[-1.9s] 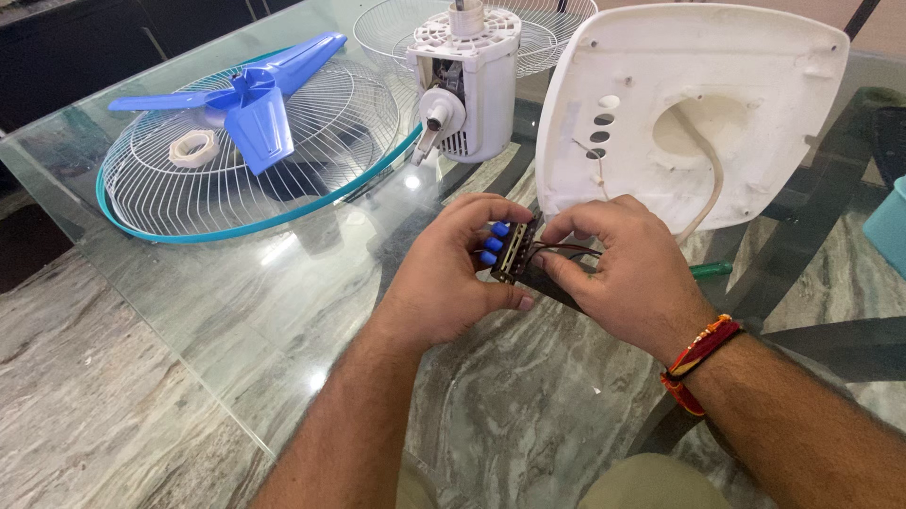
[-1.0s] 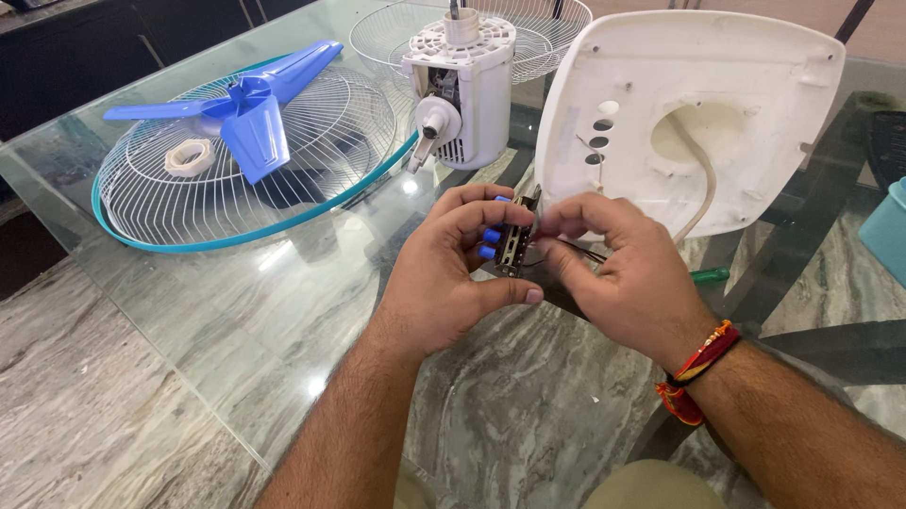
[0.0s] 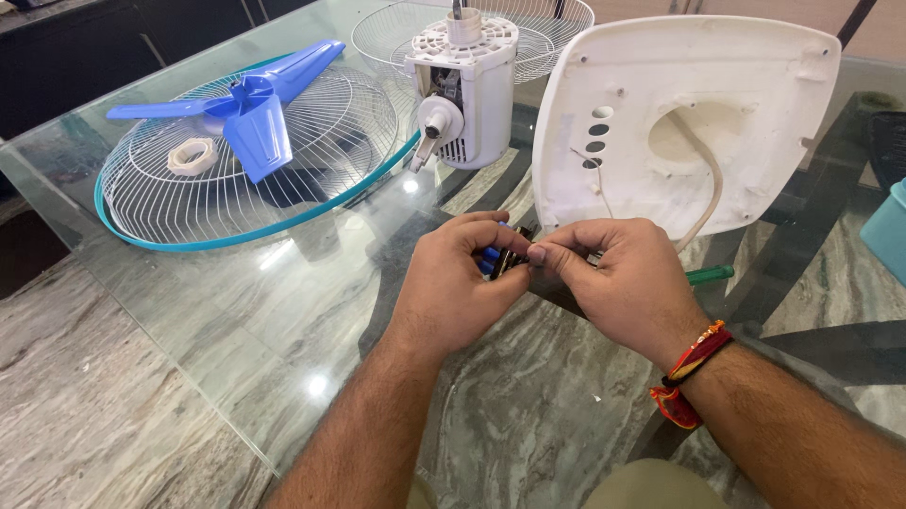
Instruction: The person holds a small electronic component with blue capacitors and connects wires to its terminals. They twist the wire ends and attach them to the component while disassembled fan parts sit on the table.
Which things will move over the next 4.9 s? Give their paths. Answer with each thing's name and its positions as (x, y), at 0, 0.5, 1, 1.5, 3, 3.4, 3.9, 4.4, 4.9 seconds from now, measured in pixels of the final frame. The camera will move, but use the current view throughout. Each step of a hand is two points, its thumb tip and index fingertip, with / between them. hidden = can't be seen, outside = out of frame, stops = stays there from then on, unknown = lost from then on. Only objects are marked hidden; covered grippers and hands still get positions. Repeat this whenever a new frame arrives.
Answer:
black switch module with four blue buttons: (500, 259) (498, 258) (498, 248) (506, 255) (506, 248) (508, 249) (510, 230) (512, 220) (515, 215)
left hand: (528, 270)/(523, 250) (522, 278)/(522, 254) (508, 262)/(509, 256) (501, 249)/(508, 250) (473, 241)/(517, 215) (474, 239)/(517, 216) (461, 224)/(485, 209) (468, 232)/(465, 207) (465, 219)/(463, 208)
right hand: (543, 249)/(534, 250) (545, 257)/(540, 248) (544, 265)/(542, 258) (553, 265)/(551, 257) (560, 240)/(553, 205) (566, 230)/(555, 216) (572, 231)/(565, 221) (573, 230)/(562, 216) (578, 236)/(567, 222)

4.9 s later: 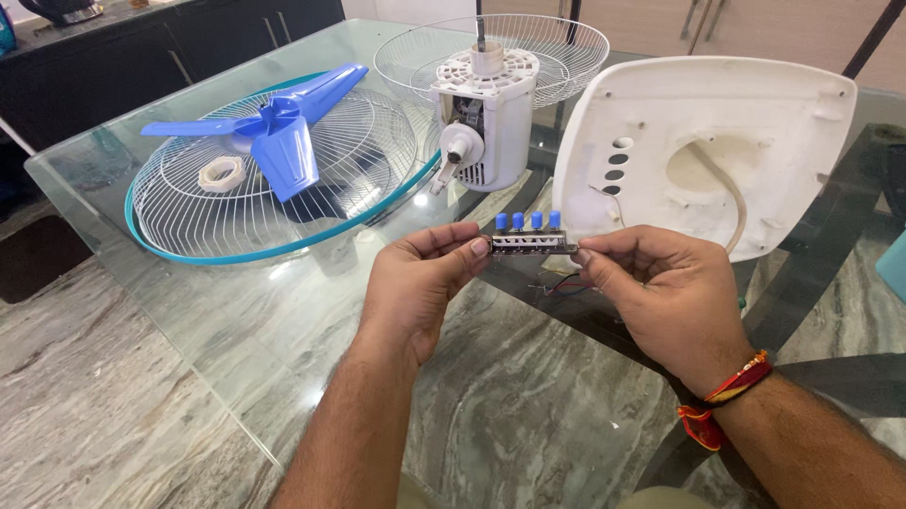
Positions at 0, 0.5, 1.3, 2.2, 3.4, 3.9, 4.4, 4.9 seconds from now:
black switch module with four blue buttons: (529, 239) (529, 236) (530, 238) (432, 254) (435, 268) stops
bundle of thin colored wires: (566, 283) (566, 283) (566, 283) (566, 283) (581, 283) (592, 294) (607, 279) (615, 267)
left hand: (480, 241)/(477, 230) (478, 241)/(476, 236) (480, 244)/(478, 236) (461, 285)/(428, 248) (532, 296)/(555, 263) (546, 242)/(555, 236) (598, 233)/(601, 222) (585, 241)/(594, 206)
right hand: (590, 260)/(579, 246) (587, 257)/(583, 239) (592, 254)/(584, 241) (608, 246)/(609, 242) (578, 284)/(570, 274) (587, 262)/(582, 255) (600, 249)/(597, 243) (606, 253)/(600, 241)

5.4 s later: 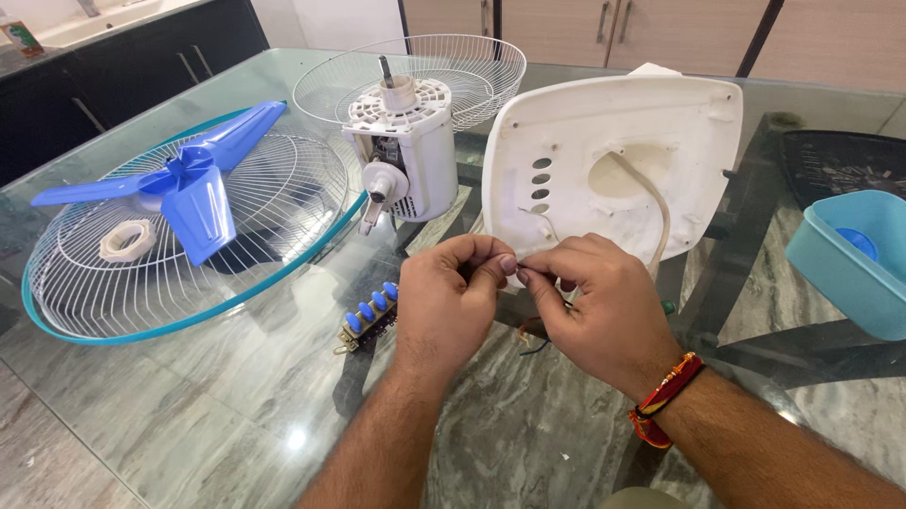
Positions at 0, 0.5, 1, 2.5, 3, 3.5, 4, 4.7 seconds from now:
left hand: (503, 261)/(506, 262) (516, 266)/(519, 252) (517, 268)/(518, 255) (501, 271)/(507, 259) (503, 260)/(511, 250) (504, 264)/(509, 268) (504, 262)/(496, 241) (511, 329)/(524, 296)
right hand: (529, 277)/(524, 269) (537, 273)/(527, 257) (536, 274)/(527, 256) (536, 281)/(527, 251) (533, 275)/(520, 268) (533, 278)/(521, 263) (537, 277)/(525, 263) (550, 263)/(536, 253)

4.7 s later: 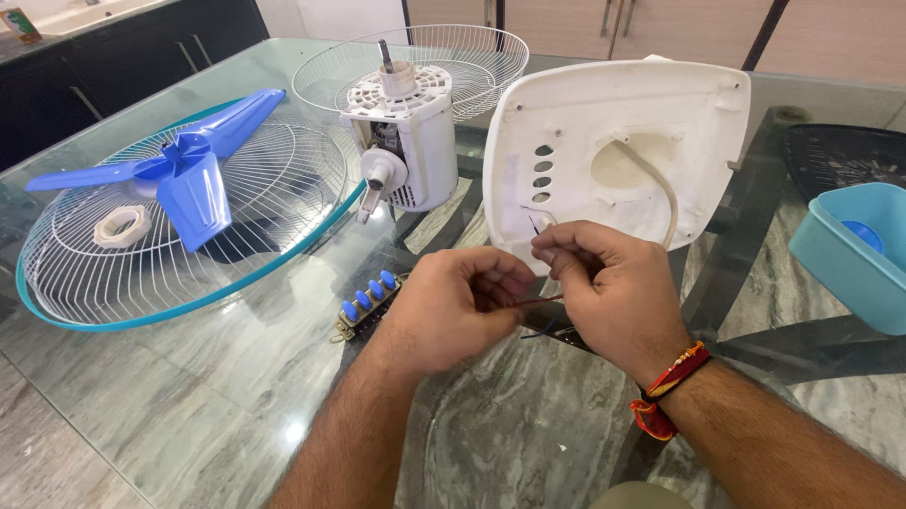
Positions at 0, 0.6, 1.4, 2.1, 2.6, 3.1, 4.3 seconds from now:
bundle of thin colored wires: (542, 294) (540, 280) (531, 281) (526, 276) (522, 284) stops
left hand: (513, 318)/(527, 285) (506, 270)/(503, 228) (508, 263)/(519, 245) (509, 290)/(518, 240) (511, 273)/(519, 259) (505, 260)/(508, 250) (502, 257)/(508, 239)
right hand: (554, 251)/(540, 242) (527, 272)/(524, 241) (538, 264)/(526, 256) (535, 267)/(523, 261) (534, 273)/(520, 269) (529, 277)/(518, 272) (528, 278)/(519, 272)

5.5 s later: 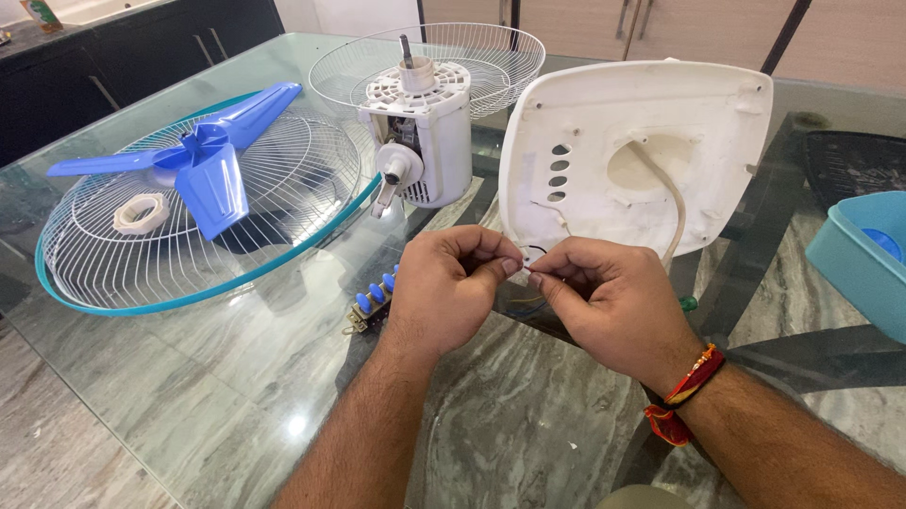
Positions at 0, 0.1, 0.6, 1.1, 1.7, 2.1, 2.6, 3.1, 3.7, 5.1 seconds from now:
bundle of thin colored wires: (535, 279) (536, 277) (549, 284) (555, 278) stops
left hand: (509, 263)/(516, 259) (511, 264)/(518, 260) (525, 324)/(533, 291) (516, 258)/(519, 250) (519, 262)/(526, 237) (517, 262)/(526, 240) (520, 255)/(526, 239) (533, 269)/(537, 253) (522, 247)/(534, 265) (523, 269)/(523, 274)
right hand: (544, 283)/(533, 274) (542, 282)/(533, 275) (557, 261)/(551, 244) (543, 271)/(541, 235) (541, 281)/(532, 265) (545, 276)/(531, 261) (546, 270)/(532, 261) (554, 276)/(542, 271) (546, 274)/(536, 267) (546, 275)/(541, 268)

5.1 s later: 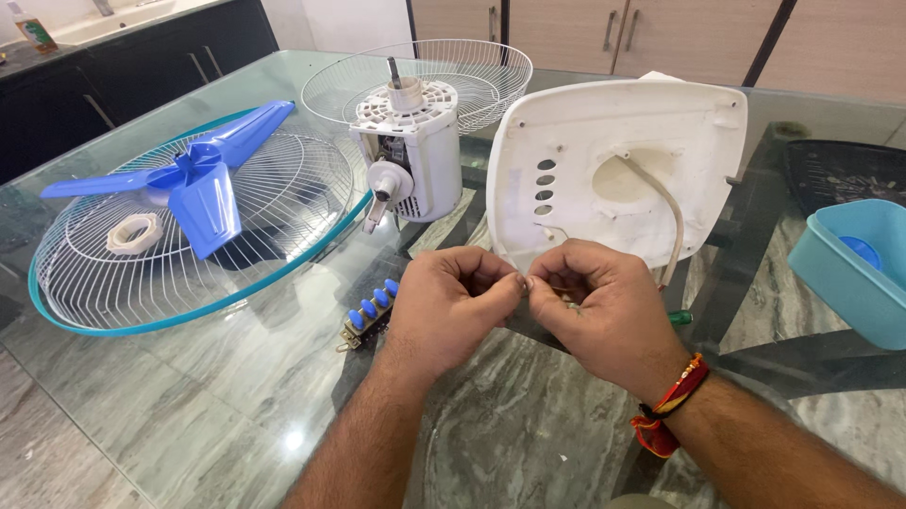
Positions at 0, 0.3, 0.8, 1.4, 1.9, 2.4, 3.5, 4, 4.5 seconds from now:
bundle of thin colored wires: (548, 294) (543, 290) (541, 293) (532, 291) (523, 291) (522, 296) (538, 298) stops
left hand: (512, 284)/(512, 288) (504, 269)/(510, 279) (507, 273)/(513, 284) (485, 265)/(490, 275) (480, 269)/(485, 277) (483, 273)/(485, 276) (506, 286)/(511, 284) (508, 286)/(514, 280) (507, 276)/(511, 283)
right hand: (534, 289)/(529, 283) (534, 290)/(523, 269) (530, 289)/(528, 276) (543, 272)/(541, 261) (510, 340)/(502, 328) (528, 279)/(521, 271) (531, 293)/(527, 287) (533, 287)/(531, 277) (529, 294)/(525, 283)

